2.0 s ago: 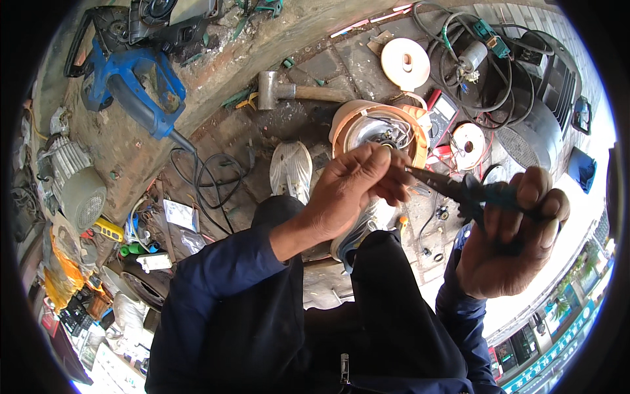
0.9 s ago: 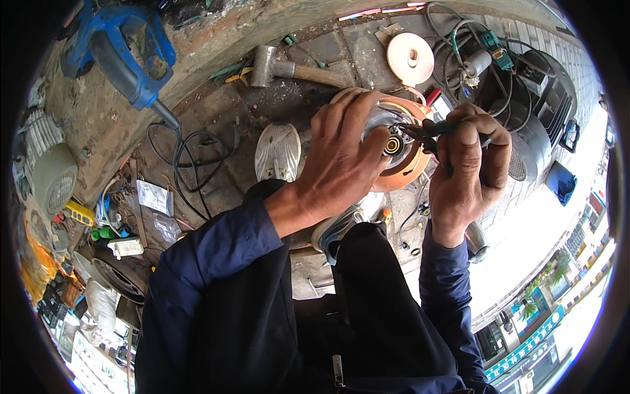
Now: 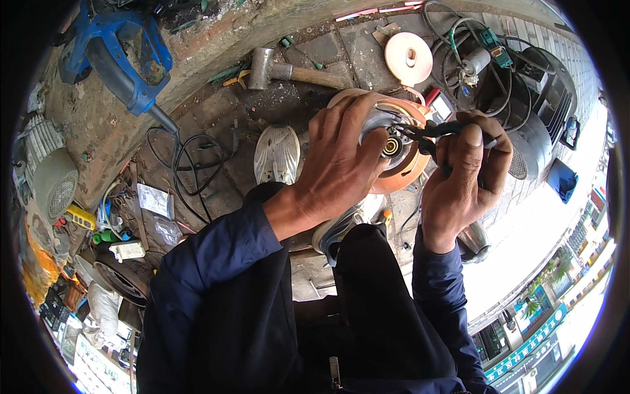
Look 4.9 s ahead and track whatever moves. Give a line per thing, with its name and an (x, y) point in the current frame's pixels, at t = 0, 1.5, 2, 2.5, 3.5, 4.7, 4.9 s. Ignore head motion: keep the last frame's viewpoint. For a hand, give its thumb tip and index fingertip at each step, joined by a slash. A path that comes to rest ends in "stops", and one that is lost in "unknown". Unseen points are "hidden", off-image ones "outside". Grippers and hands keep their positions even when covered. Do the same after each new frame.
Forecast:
right hand: (471, 134)/(478, 121) (447, 149)/(448, 114) (441, 152)/(443, 121) (440, 153)/(438, 119) (474, 155)/(495, 128) (445, 150)/(452, 124) (446, 148)/(452, 125)

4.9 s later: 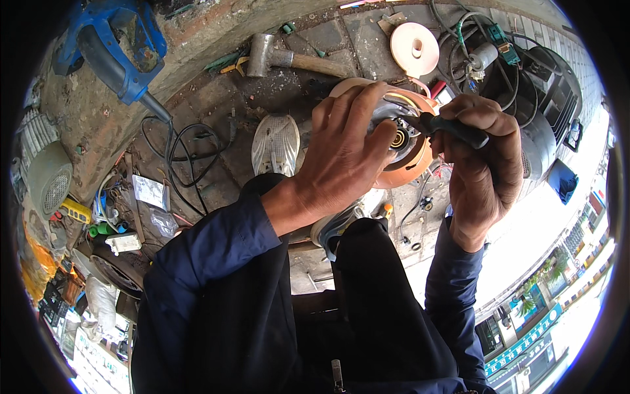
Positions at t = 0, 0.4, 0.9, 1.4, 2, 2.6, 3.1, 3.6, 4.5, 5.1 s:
needle-nose pliers with dark green handles: (434, 124) (442, 129) (442, 128) (436, 123) (432, 123) (442, 134) (436, 121) (435, 121) stops
right hand: (457, 143)/(466, 119) (479, 137)/(497, 115) (478, 148)/(495, 114) (463, 144)/(471, 111) (460, 140)/(466, 113) (485, 148)/(502, 117) (472, 142)/(479, 106) (469, 138)/(473, 100) (466, 135)/(470, 100) (461, 136)/(465, 109)

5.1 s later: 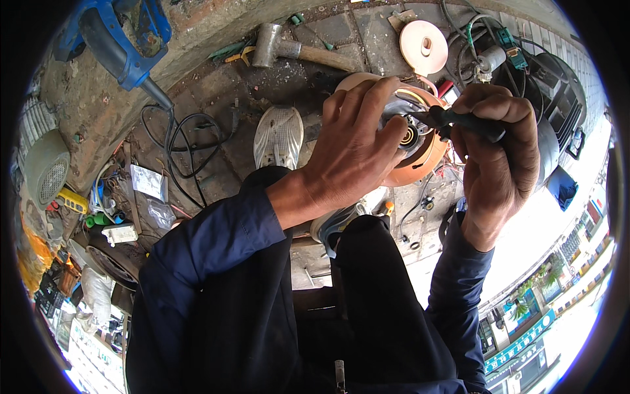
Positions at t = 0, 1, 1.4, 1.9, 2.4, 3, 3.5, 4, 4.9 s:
right hand: (473, 137)/(479, 110) (471, 138)/(479, 116) (465, 138)/(473, 118) (465, 137)/(470, 119) (473, 141)/(472, 106) (464, 140)/(462, 102) (497, 142)/(506, 120) (472, 135)/(479, 108) (466, 145)/(472, 115)

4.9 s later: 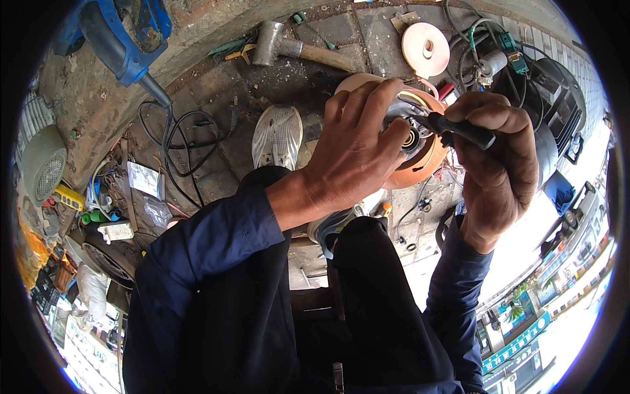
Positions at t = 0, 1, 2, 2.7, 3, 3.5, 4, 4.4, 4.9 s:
needle-nose pliers with dark green handles: (442, 124) (458, 128) (447, 125) (446, 123) (458, 134) (447, 125) (441, 127) (453, 131) (450, 124)
right hand: (468, 149)/(476, 119) (502, 153)/(525, 116) (472, 151)/(481, 124) (481, 139)/(500, 114) (502, 156)/(521, 125) (473, 152)/(486, 125) (468, 150)/(475, 128) (498, 145)/(515, 125) (487, 143)/(499, 116)

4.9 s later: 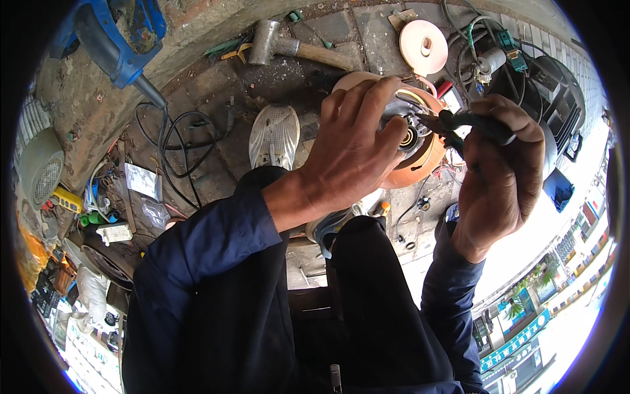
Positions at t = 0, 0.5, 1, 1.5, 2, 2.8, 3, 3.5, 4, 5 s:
needle-nose pliers with dark green handles: (449, 123) (445, 123) (450, 125) (453, 125) (446, 124) (443, 128) (443, 127) (459, 132) (445, 123) (457, 132)
right hand: (487, 142)/(499, 115) (470, 143)/(485, 123) (493, 139)/(507, 118) (495, 143)/(512, 114) (472, 146)/(485, 124) (469, 158)/(478, 128) (473, 151)/(483, 121) (509, 163)/(532, 132) (471, 148)/(489, 128) (508, 157)/(527, 125)

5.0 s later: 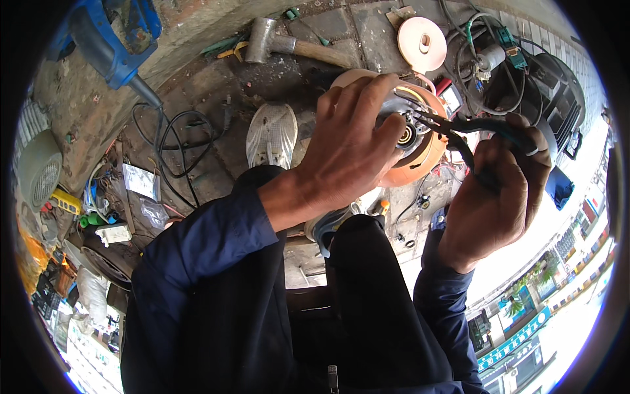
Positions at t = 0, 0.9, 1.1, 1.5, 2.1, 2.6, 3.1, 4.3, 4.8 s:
needle-nose pliers with dark green handles: (457, 129) (447, 121) (447, 122) (446, 120) (442, 120) (443, 122) (441, 120) (441, 122) (446, 120)
right hand: (509, 155)/(528, 123) (474, 145)/(498, 123) (475, 146)/(496, 123) (477, 147)/(495, 122) (474, 148)/(483, 119) (474, 151)/(483, 121) (471, 149)/(480, 121) (473, 153)/(481, 123) (475, 152)/(483, 120)

